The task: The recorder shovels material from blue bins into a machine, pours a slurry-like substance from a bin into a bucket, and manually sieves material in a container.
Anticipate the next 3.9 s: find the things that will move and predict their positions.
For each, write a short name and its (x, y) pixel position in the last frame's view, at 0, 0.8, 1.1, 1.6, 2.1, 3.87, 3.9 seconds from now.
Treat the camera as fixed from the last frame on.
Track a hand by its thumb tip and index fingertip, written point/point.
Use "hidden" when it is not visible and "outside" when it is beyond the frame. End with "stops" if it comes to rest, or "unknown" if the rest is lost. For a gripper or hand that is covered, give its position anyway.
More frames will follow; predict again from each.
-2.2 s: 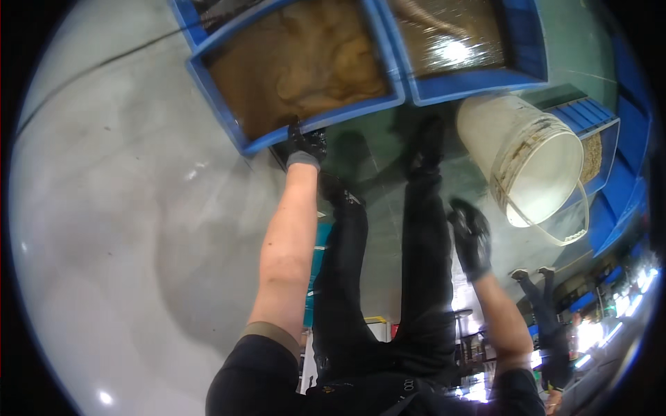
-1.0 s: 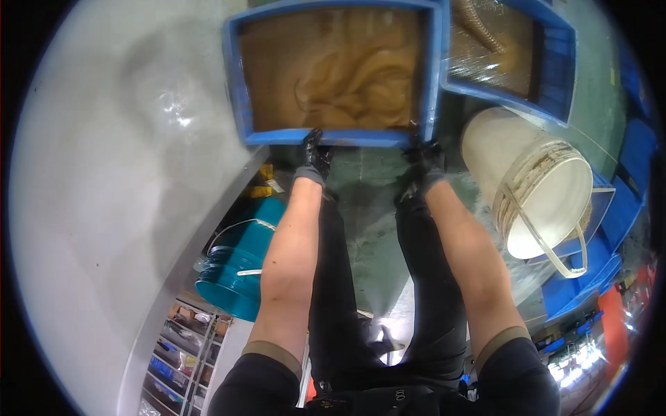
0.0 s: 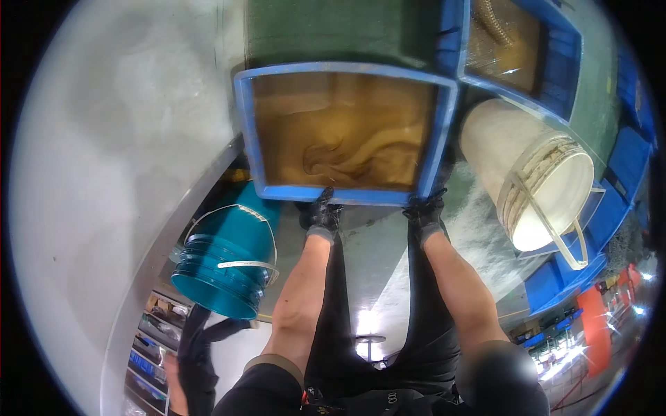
blue plastic bin: (341, 132) (338, 134) (338, 134) (338, 134) (342, 134) (351, 146) (355, 149)
blue plastic bin: (512, 52) (472, 9) outside (322, 7) outside stops
left hand: (333, 190)/(319, 186) (333, 219)/(340, 213) (330, 213)/(338, 207) (255, 171)/(246, 165) (243, 123)/(253, 128) (244, 137)/(253, 130) (244, 141)/(252, 133)
right hand: (422, 191)/(422, 190) (395, 16)/(399, 15) outside (438, 10)/(446, 7) (446, 138)/(446, 134) (451, 164)/(451, 154) (453, 170)/(454, 159)

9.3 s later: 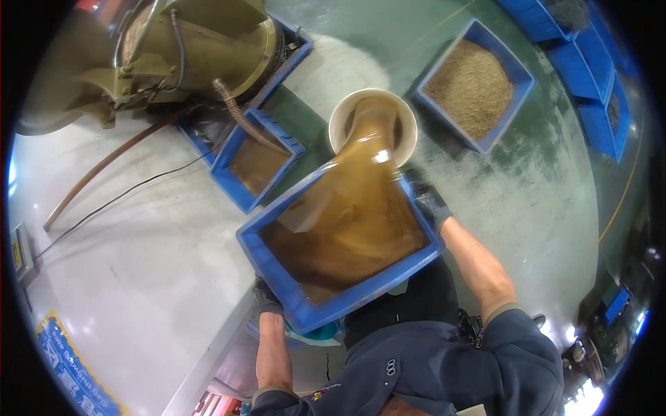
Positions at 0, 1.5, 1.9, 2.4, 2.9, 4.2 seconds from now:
blue plastic bin: (338, 237) (333, 246) (330, 248) (321, 255) (310, 264) (297, 241)
left hand: (264, 267)/(270, 261) (255, 269)/(263, 265) (247, 273)/(258, 268) (234, 280)/(245, 276) (222, 286)/(233, 281) (198, 237)/(206, 231)
right hand: (416, 185)/(414, 185) (409, 193)/(405, 198) (407, 195)/(402, 202) (404, 197)/(395, 198) (397, 206)/(391, 209) (382, 189)/(372, 190)

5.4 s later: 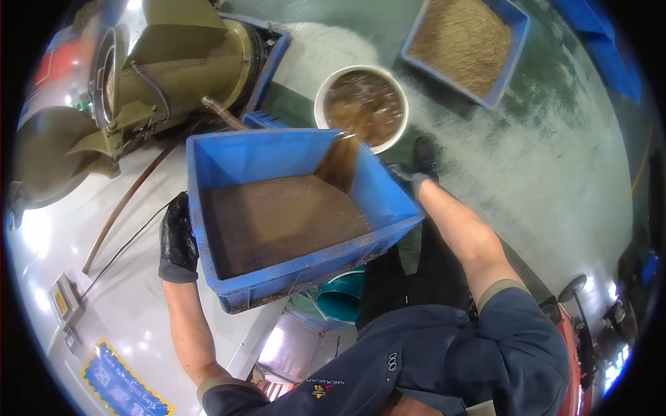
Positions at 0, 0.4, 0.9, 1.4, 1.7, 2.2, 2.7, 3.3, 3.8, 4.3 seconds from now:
blue plastic bin: (293, 213) (293, 203) (299, 193) (299, 191) (293, 192) (296, 193) (293, 216) (318, 2) (319, 23) (306, 72)
left hand: (179, 200)/(191, 193) (174, 183)/(183, 170) (188, 160)/(193, 143) (197, 164)/(195, 141) (189, 167)/(190, 144) (180, 174)/(186, 160) (211, 265)/(211, 252) (332, 255)/(336, 250) (410, 259)/(417, 254) (429, 248)/(438, 242)
right hand: (401, 169)/(383, 162) (407, 159)/(390, 158) (397, 153)/(386, 160) (399, 151)/(386, 154) (386, 159)/(378, 158) (382, 160)/(374, 168) (396, 164)/(394, 159) outside outside (343, 19)/(351, 16)

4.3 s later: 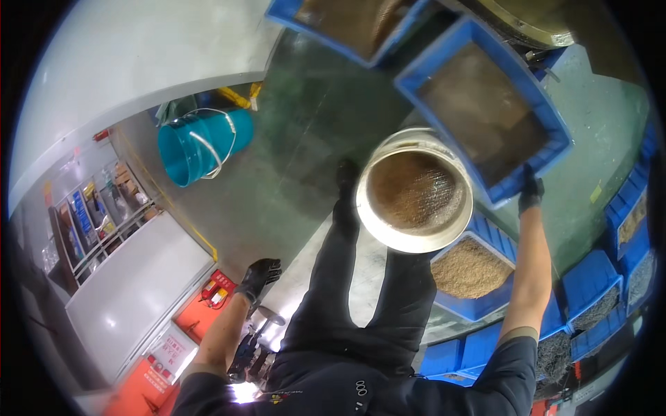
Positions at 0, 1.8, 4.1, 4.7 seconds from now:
left hand: (270, 259)/(277, 261) (395, 289)/(392, 286) (528, 318)/(527, 312) (555, 306)/(554, 308)
right hand: (528, 164)/(528, 166) (310, 341)/(309, 341) (513, 366)/(514, 362) (604, 321)/(600, 326)

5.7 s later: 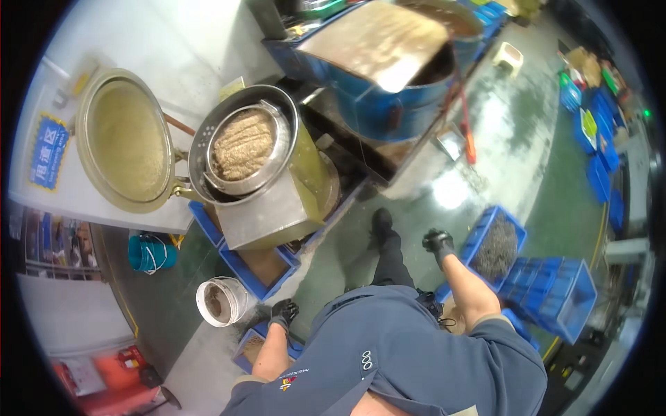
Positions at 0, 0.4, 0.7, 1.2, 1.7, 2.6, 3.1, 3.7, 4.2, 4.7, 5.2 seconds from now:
metal hand scraper: hidden hidden (395, 142) (381, 124) (263, 155) (275, 155) (269, 145) (271, 141) (268, 170) (279, 168) (272, 148)
left hand: (284, 301)/(291, 300) (302, 330)/(308, 324) (311, 320)/(317, 314) (236, 266)/(241, 266) (216, 195)/(208, 199) (214, 204)/(211, 206) (215, 200)/(211, 201) (214, 203)/(209, 202) (216, 206)/(212, 206) stops
right hand: (428, 237)/(424, 242) (389, 133)/(387, 131) (401, 127)/(404, 126) (401, 112)/(400, 115) (267, 135)/(261, 135) (265, 139)/(266, 144) (258, 128)/(259, 132) (263, 121)/(264, 123) (266, 163)/(267, 165) (275, 154)/(275, 158) (259, 137)/(262, 140)

